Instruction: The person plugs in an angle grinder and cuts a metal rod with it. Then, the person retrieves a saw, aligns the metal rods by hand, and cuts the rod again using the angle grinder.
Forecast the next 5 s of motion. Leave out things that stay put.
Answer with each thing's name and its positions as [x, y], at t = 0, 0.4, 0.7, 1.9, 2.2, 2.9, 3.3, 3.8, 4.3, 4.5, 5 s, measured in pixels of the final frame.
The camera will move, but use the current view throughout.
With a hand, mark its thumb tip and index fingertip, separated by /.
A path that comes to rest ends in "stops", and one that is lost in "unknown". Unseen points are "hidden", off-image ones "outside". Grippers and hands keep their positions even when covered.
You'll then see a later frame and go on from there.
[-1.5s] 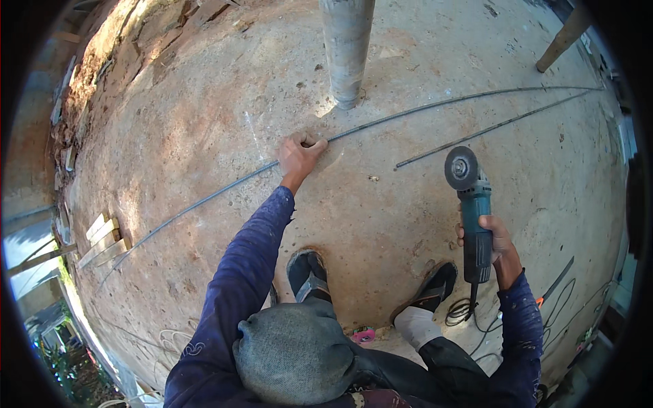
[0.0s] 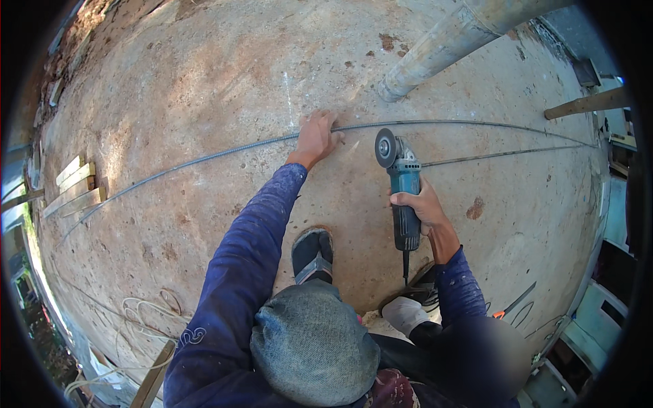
teal angle grinder: [404, 187] [402, 166] [400, 162] [398, 155] [399, 156] [398, 158] [399, 157] [398, 158] [397, 158] stops
right hand: [393, 197]/[396, 183] [394, 170]/[404, 161] [389, 168]/[402, 160] [384, 159]/[404, 153] [385, 162]/[405, 156] [386, 163]/[405, 158] [385, 164]/[405, 157] [385, 164]/[403, 157] [386, 161]/[400, 160] [382, 164]/[405, 157] [381, 163]/[405, 156]

